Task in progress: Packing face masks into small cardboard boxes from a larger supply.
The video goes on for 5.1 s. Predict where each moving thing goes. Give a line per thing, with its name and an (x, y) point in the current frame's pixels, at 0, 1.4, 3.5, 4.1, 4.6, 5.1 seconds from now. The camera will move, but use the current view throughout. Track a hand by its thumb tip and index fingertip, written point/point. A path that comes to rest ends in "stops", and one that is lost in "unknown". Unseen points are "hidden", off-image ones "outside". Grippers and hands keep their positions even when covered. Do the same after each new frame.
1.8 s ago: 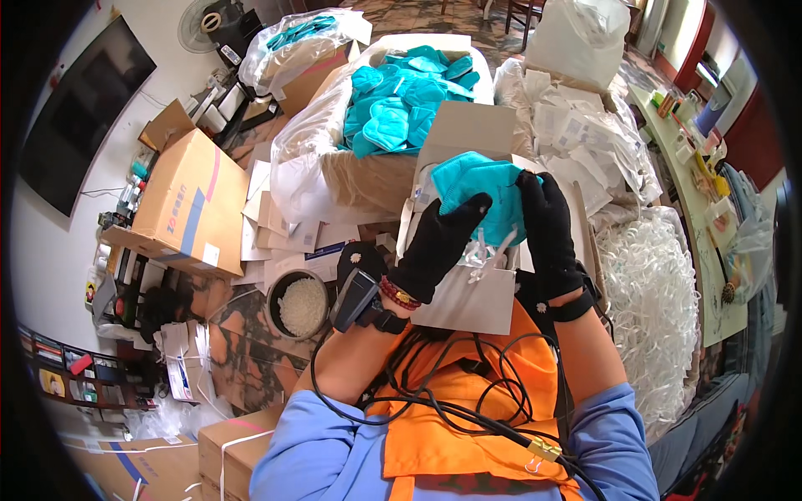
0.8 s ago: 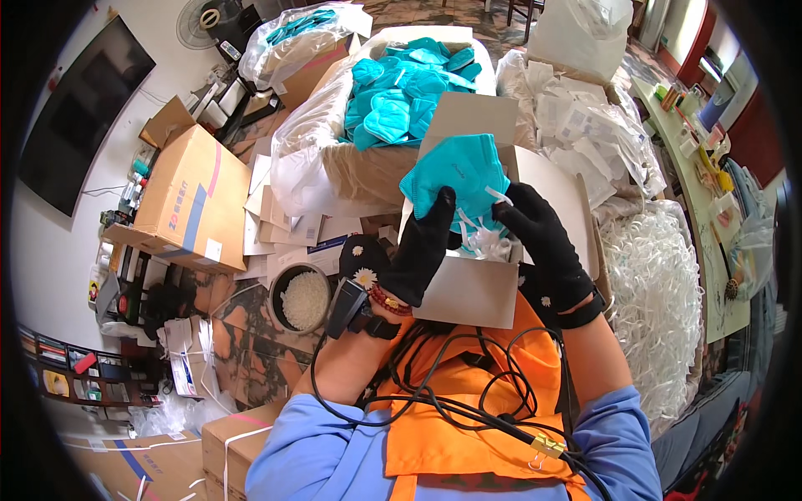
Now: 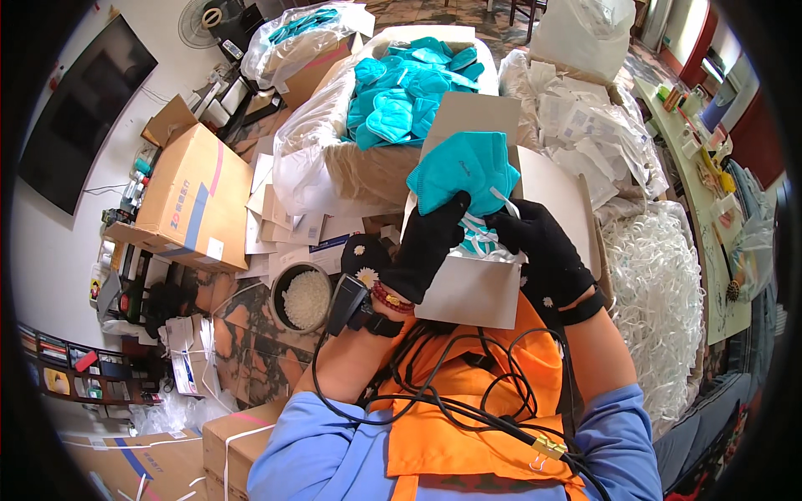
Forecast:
stack of teal face masks: (464, 173) (481, 171) (538, 198) (503, 192) (490, 226) (507, 219)
bunch of white elastic mask straps: (481, 235) (478, 246) (519, 281) (527, 253) (538, 270) (610, 241)
left hand: (462, 202)/(466, 202) (470, 198)/(477, 192) (495, 232)/(516, 246) (503, 209)/(501, 211) (498, 242)/(495, 232) (503, 258)/(512, 238)
right hand: (491, 220)/(483, 217) (500, 217)/(487, 206) (568, 213)/(566, 219) (521, 239)/(518, 248) (571, 224)/(557, 225) (626, 243)/(630, 219)

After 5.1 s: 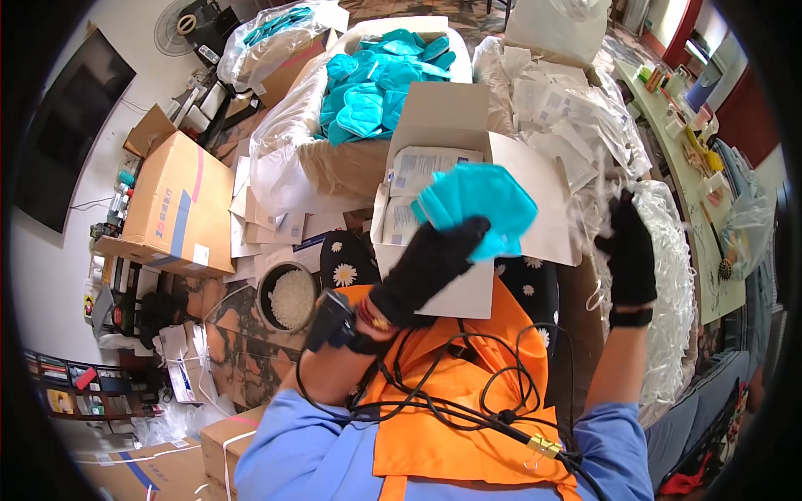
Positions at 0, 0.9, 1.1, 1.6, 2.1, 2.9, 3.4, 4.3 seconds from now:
bunch of white elastic mask straps: (591, 225) (505, 228) (497, 222) (518, 226) (517, 245) (502, 234) (512, 241) (500, 241)
left hand: (477, 247)/(485, 226) (414, 109)/(436, 111) (468, 184)/(504, 190) (502, 256)/(515, 256) (494, 290)/(493, 301) (506, 246)/(515, 238) (509, 254)/(514, 254) (502, 250)/(517, 250)
right hand: (609, 227)/(612, 202) (515, 192)/(489, 217) (526, 163)/(499, 178) (556, 155)/(521, 166) (564, 165)/(538, 168) (546, 176)/(522, 180) (557, 176)/(532, 174) (513, 196)/(501, 200)

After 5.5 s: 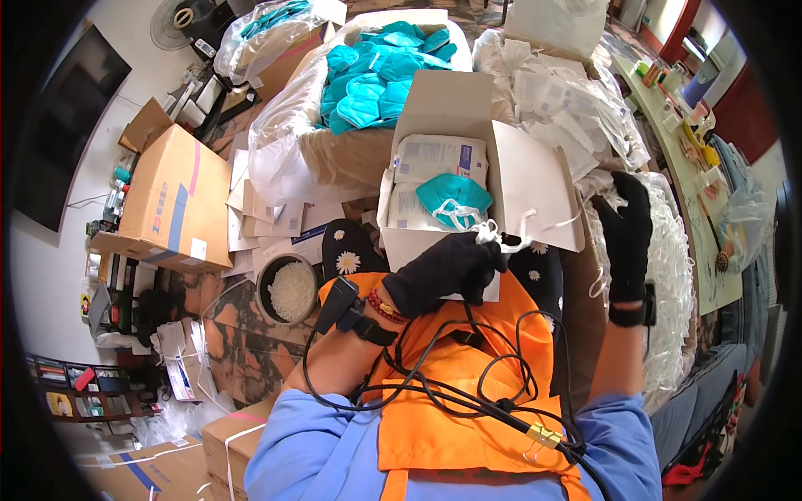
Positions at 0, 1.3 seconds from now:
left hand: (497, 250)/(501, 268) (474, 420)/(489, 404)
right hand: (594, 204)/(607, 174) (565, 444)/(545, 431)

